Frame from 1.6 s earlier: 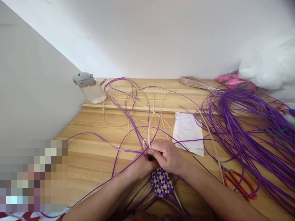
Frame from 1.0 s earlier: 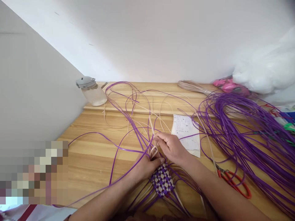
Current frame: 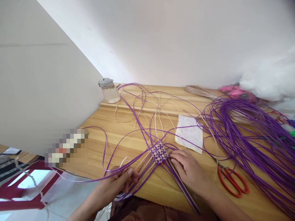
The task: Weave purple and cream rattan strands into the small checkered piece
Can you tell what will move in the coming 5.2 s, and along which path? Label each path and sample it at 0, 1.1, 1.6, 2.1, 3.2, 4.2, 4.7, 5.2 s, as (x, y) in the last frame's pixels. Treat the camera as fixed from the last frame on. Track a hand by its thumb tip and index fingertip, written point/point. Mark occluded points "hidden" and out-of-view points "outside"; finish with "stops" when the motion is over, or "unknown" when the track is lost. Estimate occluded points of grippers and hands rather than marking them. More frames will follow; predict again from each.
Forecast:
purple and cream checkered rattan weaving: (159, 153) (158, 150) (164, 141) (158, 140) (154, 128) (148, 152) (154, 144) (155, 137)
left hand: (133, 170)/(137, 180) (141, 157)/(141, 166) unknown
right hand: (174, 160)/(169, 158) (171, 166)/(167, 151) (175, 152)/(173, 141) (169, 150)/(163, 141) (147, 161)/(145, 161) (178, 128)/(176, 130) (184, 112)/(185, 110) unknown

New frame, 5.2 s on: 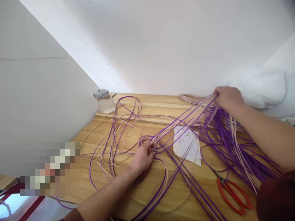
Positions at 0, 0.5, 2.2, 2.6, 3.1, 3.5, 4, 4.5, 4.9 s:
purple and cream checkered rattan weaving: (152, 149) (153, 156) (148, 160) (149, 162) (150, 158) (149, 156) (151, 157) (154, 165) (152, 161)

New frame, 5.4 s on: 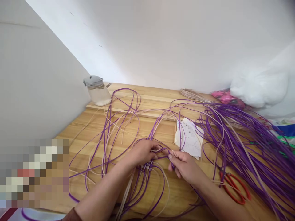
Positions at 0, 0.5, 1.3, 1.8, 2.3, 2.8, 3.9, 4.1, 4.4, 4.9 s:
purple and cream checkered rattan weaving: (147, 163) (135, 160) (158, 163) (155, 165) (154, 164) (152, 163) stops
left hand: (155, 155)/(160, 153) (144, 153)/(148, 151) (164, 151)/(166, 152) (164, 156)/(166, 150) (165, 156)/(165, 149) (167, 154)/(164, 149) (164, 153)/(162, 152) (163, 154)/(163, 152) (164, 155)/(165, 153) (163, 151)/(164, 154)
right hand: (168, 154)/(169, 161) (160, 153)/(157, 150) (163, 155)/(161, 156) (166, 154)/(164, 156) (166, 151)/(166, 157) (168, 155)/(161, 147) (167, 161)/(163, 161) (165, 165)/(161, 159) (162, 163)/(159, 163) (166, 154)/(165, 155)

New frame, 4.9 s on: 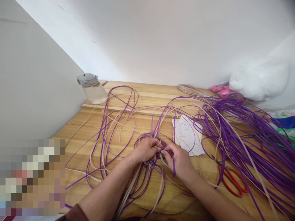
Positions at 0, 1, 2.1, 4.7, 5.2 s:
right hand: (164, 150)/(164, 152) (165, 163)/(167, 167) (167, 157)/(166, 162) unknown

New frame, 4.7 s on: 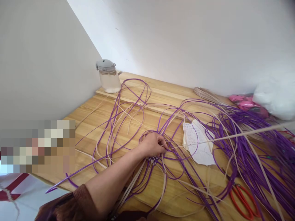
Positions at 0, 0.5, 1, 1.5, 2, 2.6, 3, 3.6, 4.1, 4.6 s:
left hand: (165, 152)/(167, 151) (171, 155)/(167, 149) (169, 156)/(167, 148) (169, 155)/(168, 144) (168, 152)/(168, 146) (170, 149)/(168, 149) (168, 150)/(168, 149) (167, 150)/(167, 148) (168, 150)/(166, 148) (165, 150)/(165, 149)

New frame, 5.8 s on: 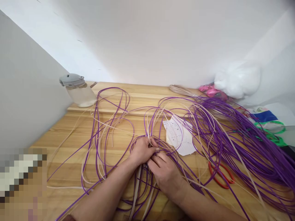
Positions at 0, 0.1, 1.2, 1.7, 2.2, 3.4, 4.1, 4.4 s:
purple and cream checkered rattan weaving: (146, 165) (146, 165) (146, 161) (148, 158) (147, 158) (146, 161) (145, 156) (145, 157)
left hand: (157, 148)/(156, 148) (156, 149)/(156, 149) (158, 151)/(154, 147) (156, 146)/(154, 145) (157, 147)/(155, 145) (154, 148)/(157, 145) (152, 135)/(155, 142) (150, 134)/(150, 143)
right hand: (152, 164)/(147, 165) (151, 164)/(146, 165) (183, 128)/(181, 129) (161, 151)/(158, 152) (159, 151)/(159, 155) (159, 159)/(162, 166) (153, 149)/(155, 151) (149, 146)/(154, 152)

